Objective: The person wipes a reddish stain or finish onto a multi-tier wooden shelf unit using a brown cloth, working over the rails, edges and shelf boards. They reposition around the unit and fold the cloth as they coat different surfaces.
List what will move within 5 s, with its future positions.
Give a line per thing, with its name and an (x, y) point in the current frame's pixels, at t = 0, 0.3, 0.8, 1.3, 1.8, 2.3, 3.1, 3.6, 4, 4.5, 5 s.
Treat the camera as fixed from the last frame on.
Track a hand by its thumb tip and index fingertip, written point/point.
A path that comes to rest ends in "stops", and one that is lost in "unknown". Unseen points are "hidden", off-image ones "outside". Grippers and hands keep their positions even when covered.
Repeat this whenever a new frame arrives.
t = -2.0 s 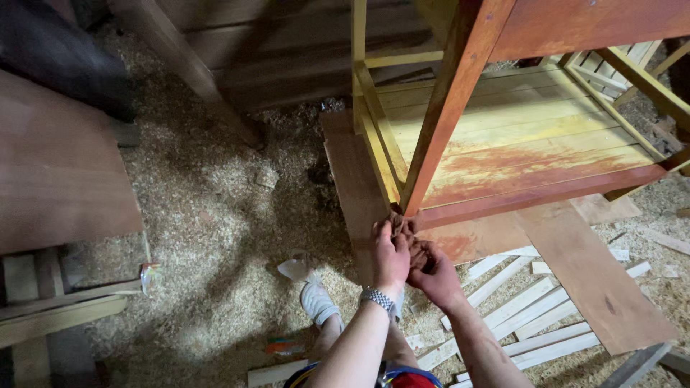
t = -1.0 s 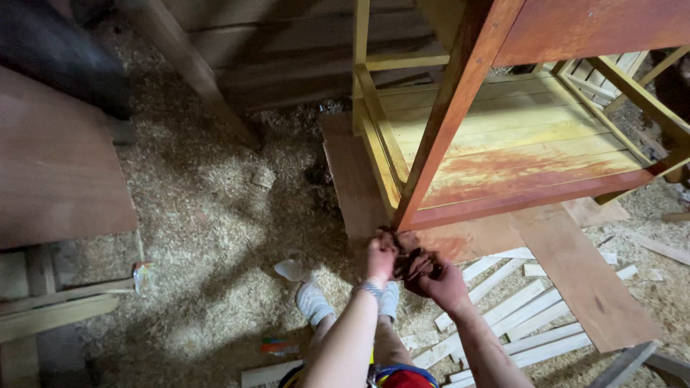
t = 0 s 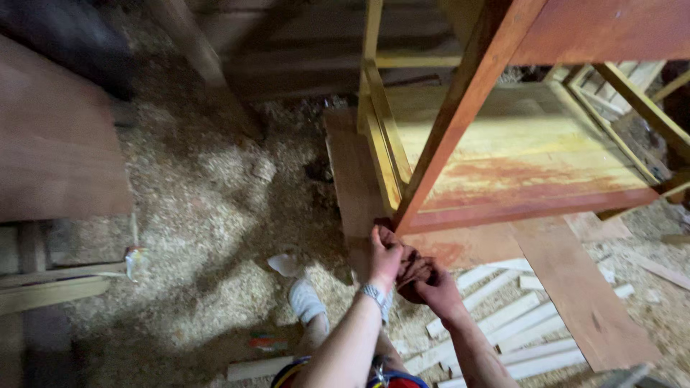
brown staining cloth: (410, 265) (419, 237) (427, 223) (437, 189) (433, 200) (440, 158) (460, 138) (555, 43) (483, 107) (488, 80) (530, 21)
left hand: (399, 242)/(376, 224) (414, 214)/(384, 196) (416, 201)/(400, 183) (466, 183)/(412, 130) (471, 191)/(423, 134) (458, 149)/(437, 149) (454, 111)/(451, 117) outside/(500, 22) (517, 104)/(484, 123) (525, 73)/(497, 96) outside/(510, 48)
right hand: (417, 284)/(415, 264) (426, 259)/(426, 238) (441, 249)/(442, 227) (452, 233)/(458, 213) (450, 239)/(452, 220) (472, 197)/(478, 176) (502, 157)/(506, 128) (626, 85)/(659, 21) (540, 149)/(557, 114) (554, 135)/(581, 94) (595, 109)/(631, 54)

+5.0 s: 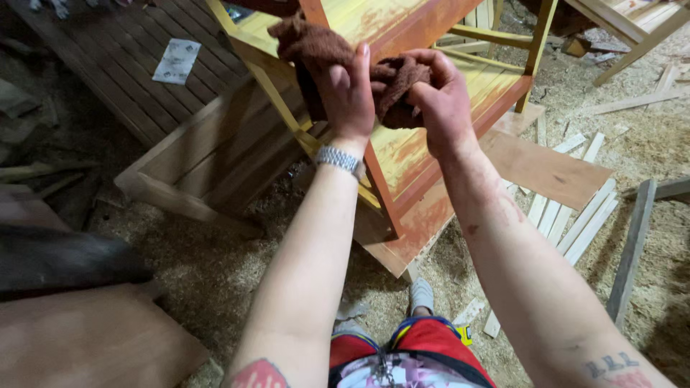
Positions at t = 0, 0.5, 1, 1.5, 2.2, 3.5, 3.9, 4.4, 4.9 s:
brown staining cloth: (358, 75) (369, 107) (365, 109) (341, 60) (346, 71) (374, 119) (306, 60) (338, 88) (383, 121)
left hand: (362, 44)/(362, 86) (375, 83)/(383, 105) (377, 103)/(383, 127) (347, 30)/(369, 76) (350, 34)/(362, 72) (374, 154)/(355, 126) (301, 165)/(301, 145) (306, 169)/(315, 158) (307, 169)/(309, 156)
right hand: (415, 94)/(409, 62) (416, 118)/(410, 93) (406, 114)/(403, 90) (404, 101)/(401, 65) (402, 104)/(397, 71) (387, 116)/(376, 98) (309, 89)/(306, 18) (335, 138)/(334, 120) (374, 149)/(389, 99)

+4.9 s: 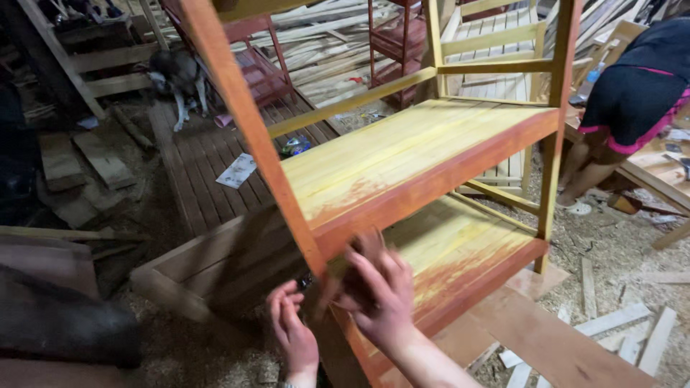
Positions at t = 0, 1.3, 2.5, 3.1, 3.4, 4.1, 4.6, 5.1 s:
brown staining cloth: (351, 276) (342, 229) (420, 257) (408, 222) (415, 201) (460, 185) (540, 131) (505, 161)
left hand: (284, 301)/(293, 287) (301, 300)/(303, 287) (389, 256)/(388, 238) (369, 233)/(391, 213) (382, 235)/(378, 226) (423, 207)/(420, 195) (419, 215)/(416, 205) (449, 166)/(443, 155)
right hand: (343, 299)/(356, 260) (349, 244)/(331, 223) (439, 251)/(425, 223) (408, 231)/(415, 206) (407, 218)/(411, 197) (458, 194)/(461, 167) (534, 131)/(556, 119) (501, 155)/(521, 142)

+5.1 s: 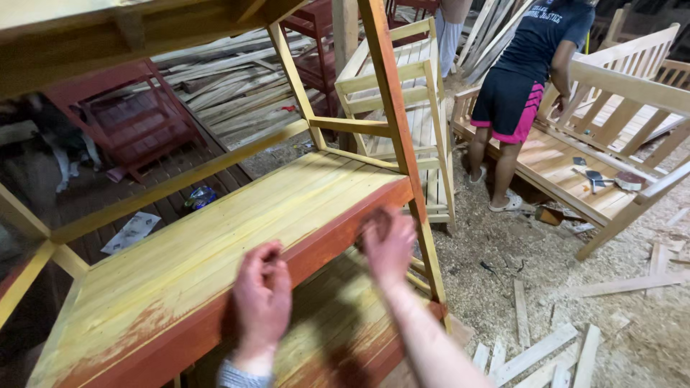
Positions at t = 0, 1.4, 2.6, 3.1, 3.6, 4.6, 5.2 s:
brown staining cloth: (375, 231) (402, 194) (366, 229) (393, 206) (382, 201) (391, 197) (341, 241)
right hand: (369, 224)/(390, 207) (398, 202)/(406, 170) (366, 235)/(360, 192) (389, 210)/(392, 168) (387, 190)/(380, 159) (404, 200)/(398, 165) (356, 249)/(355, 207)

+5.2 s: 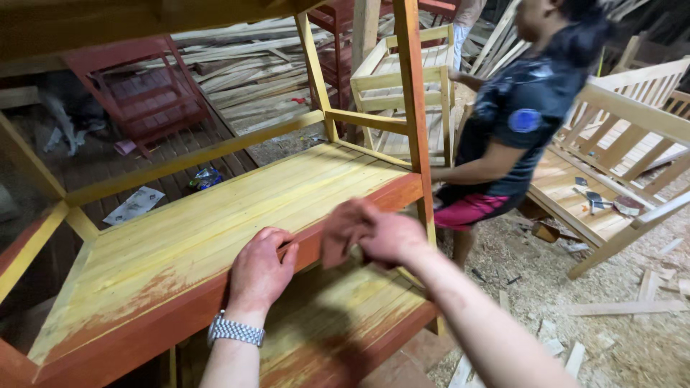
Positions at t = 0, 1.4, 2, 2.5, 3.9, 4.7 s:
brown staining cloth: (347, 231) (314, 252) outside outside (123, 351) (168, 336)
left hand: (295, 244)/(290, 238) outside/(114, 369) outside/(81, 383) outside/(80, 377) outside outside
right hand: (361, 240)/(363, 200) (319, 267)/(337, 207) outside/(77, 327) outside/(82, 371) (128, 364)/(98, 342) (157, 356)/(156, 346)

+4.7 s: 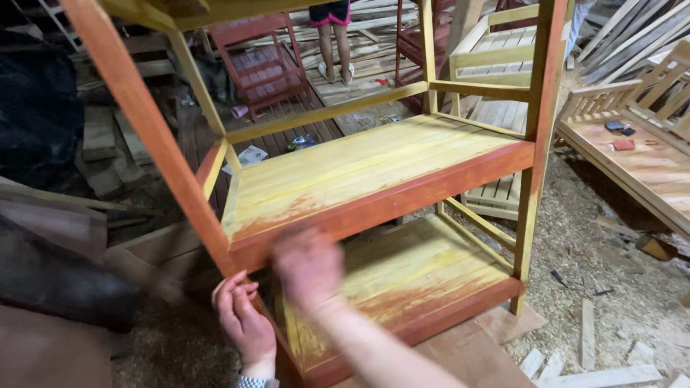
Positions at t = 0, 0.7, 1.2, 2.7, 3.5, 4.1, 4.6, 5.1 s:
brown staining cloth: (298, 248) (465, 179) (383, 218) (428, 217) (451, 205) (519, 172) (471, 190) (525, 164)
left hand: (236, 290)/(241, 277) (294, 266)/(299, 256) (314, 265)/(320, 255) (353, 236)/(351, 234) (350, 237)/(349, 233) (350, 235)/(348, 233) (397, 224)/(393, 223) (410, 207)/(406, 203)
right hand: (290, 261)/(289, 253) (460, 185)/(473, 164) (378, 228)/(387, 211) (423, 219)/(431, 206) (448, 204)/(476, 179) (528, 157)/(544, 154) (463, 191)/(490, 177) (522, 162)/(546, 139)

